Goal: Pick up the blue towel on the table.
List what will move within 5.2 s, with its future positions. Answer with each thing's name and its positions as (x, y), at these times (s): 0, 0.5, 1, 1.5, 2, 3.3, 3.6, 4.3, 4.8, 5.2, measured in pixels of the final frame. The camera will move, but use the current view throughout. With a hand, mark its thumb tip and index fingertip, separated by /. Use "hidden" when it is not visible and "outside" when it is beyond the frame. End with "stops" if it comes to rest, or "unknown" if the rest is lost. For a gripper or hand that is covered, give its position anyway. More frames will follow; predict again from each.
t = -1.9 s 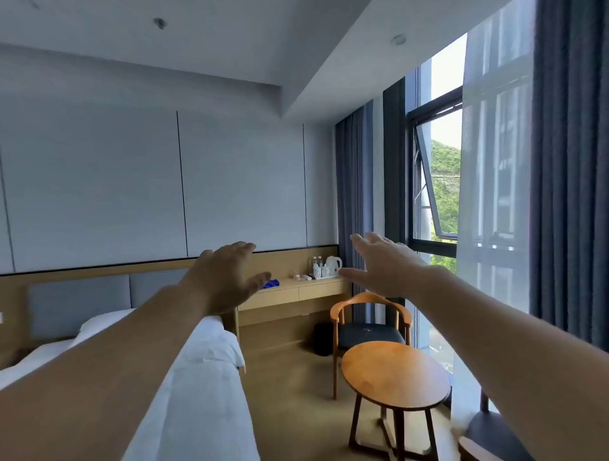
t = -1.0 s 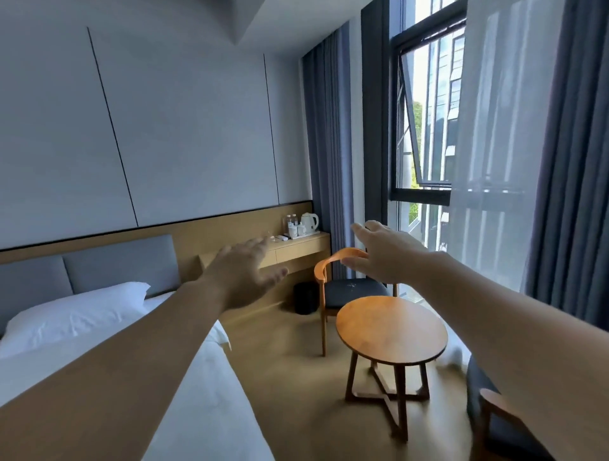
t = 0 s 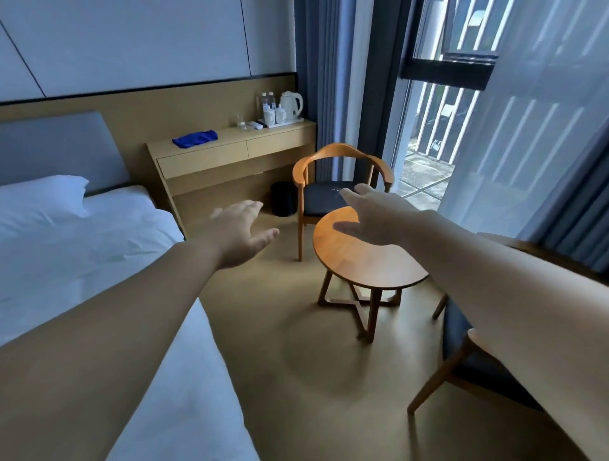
left hand: (273, 229)/(259, 198) (281, 210)/(265, 188) (245, 181)/(233, 166) (217, 168)/(206, 156) (223, 149)/(211, 143) (179, 127)/(172, 123) (177, 127)/(170, 123) (184, 117)/(176, 114) (183, 122)/(177, 120) (183, 130)/(180, 128)
right hand: (332, 224)/(339, 184) (328, 206)/(329, 180) (285, 176)/(289, 160) (262, 161)/(267, 149) (255, 149)/(257, 138) (208, 127)/(211, 120) (204, 126)/(206, 118) (202, 120)/(203, 116) (199, 121)/(201, 118) (194, 129)/(199, 127)

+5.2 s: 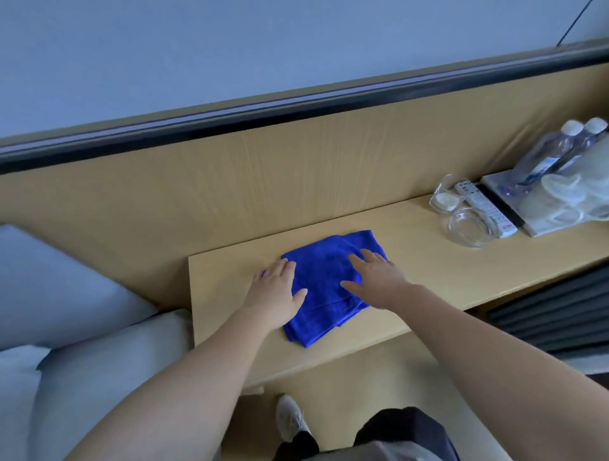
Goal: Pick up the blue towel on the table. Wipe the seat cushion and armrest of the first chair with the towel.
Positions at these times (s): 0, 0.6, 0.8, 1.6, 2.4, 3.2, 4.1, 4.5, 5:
blue towel: (328, 283) (328, 281) (325, 285) (332, 252) outside outside outside outside outside
left hand: (305, 285)/(291, 257) (310, 279)/(294, 251) (314, 279)/(297, 249) (321, 256)/(329, 221) outside outside outside outside outside
right hand: (342, 280)/(350, 252) (331, 294)/(342, 252) (335, 290)/(331, 256) (368, 262)/(347, 233) outside outside outside outside outside

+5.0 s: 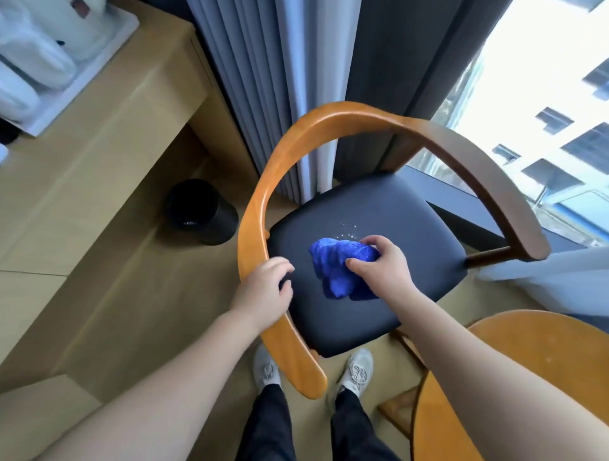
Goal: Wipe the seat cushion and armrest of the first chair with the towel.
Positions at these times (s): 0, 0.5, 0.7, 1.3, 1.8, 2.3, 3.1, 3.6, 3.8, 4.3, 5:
blue towel: (343, 266) (321, 224) (304, 233) (298, 239) (291, 243) (292, 241) (291, 221) (292, 272) (304, 258) (308, 260) (322, 209)
left hand: (285, 276)/(290, 261) (270, 237)/(257, 211) (259, 239)/(255, 221) (257, 242)/(254, 221) (257, 243)/(254, 221) (259, 243)/(253, 220) (258, 244)/(253, 219) (260, 242)/(254, 219) (260, 242)/(254, 219) (260, 241)/(255, 219) (267, 246)/(269, 226)
right hand: (349, 260)/(357, 241) (327, 228)/(331, 207) (301, 253)/(306, 235) (296, 272)/(288, 228) (286, 279)/(285, 237) (285, 268)/(285, 249) (284, 244)/(287, 225) (300, 301)/(289, 278) (322, 277)/(305, 257) (286, 275)/(296, 250) (308, 224)/(315, 204)

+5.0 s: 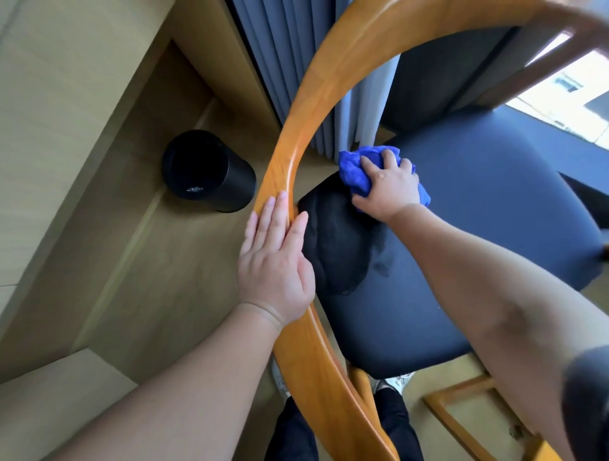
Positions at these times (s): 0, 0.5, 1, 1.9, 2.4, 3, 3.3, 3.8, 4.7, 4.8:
blue towel: (377, 173) (380, 319) (378, 316) (411, 372) (410, 273) (408, 272) (439, 334) (449, 341) (424, 226) (413, 210)
left hand: (300, 249)/(301, 211) (300, 251)/(308, 244) (313, 326)/(293, 280) (342, 353)/(347, 313) (362, 365)/(350, 350) (357, 359)/(343, 358) (362, 363)/(348, 358) (356, 353)/(345, 359) (369, 69)/(361, 74) (392, 50)/(386, 57)
right hand: (356, 196)/(365, 164) (378, 361)/(365, 324) (374, 345)/(357, 310) (418, 416)/(393, 380) (406, 305)/(394, 273) (395, 301)/(390, 266) (420, 365)/(422, 327) (432, 372)/(437, 331) (397, 249)/(410, 217) (388, 237)/(402, 206)

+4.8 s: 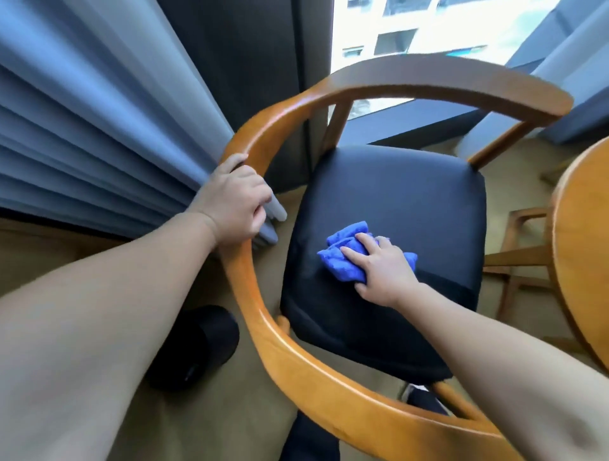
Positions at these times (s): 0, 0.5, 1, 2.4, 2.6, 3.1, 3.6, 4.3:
blue towel: (356, 254) (303, 222) (338, 237) (376, 214) (332, 199) (330, 209) (443, 232) (470, 234)
left hand: (259, 205)/(257, 205) (269, 171)/(268, 178) (271, 173)/(267, 182) (272, 175)/(266, 186) (269, 177)/(266, 185) (268, 175)/(264, 184) (273, 175)/(264, 185) (272, 176)/(273, 181)
right hand: (360, 286)/(347, 256) (292, 246)/(286, 223) (336, 259)/(324, 241) (363, 233)/(365, 204) (324, 220)/(321, 195) (328, 232)/(322, 210) (436, 256)/(433, 224) (459, 256)/(465, 225)

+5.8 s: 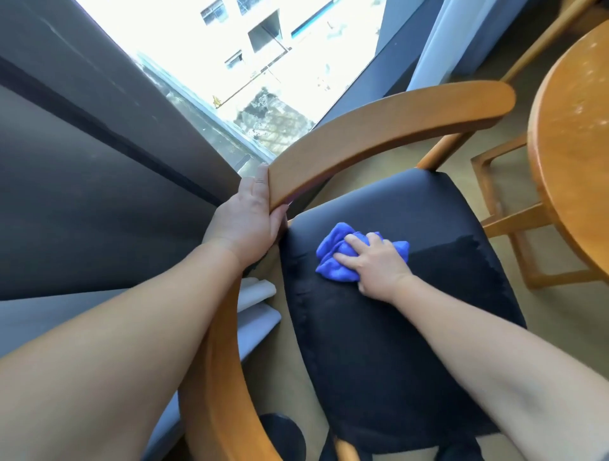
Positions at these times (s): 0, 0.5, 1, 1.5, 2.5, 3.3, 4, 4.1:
blue towel: (352, 254) (442, 214) (348, 219) (308, 238) (421, 184) (452, 309) outside hidden
left hand: (285, 200)/(265, 164) (283, 201)/(264, 166) (284, 201)/(266, 165) (282, 199)/(264, 161) (288, 199)/(275, 155) (301, 231)/(296, 191) outside unknown
right hand: (368, 289)/(347, 268) (439, 236)/(435, 204) (341, 242)/(334, 219) (305, 261)/(289, 246) (429, 204)/(419, 173) (455, 339)/(441, 303) outside unknown

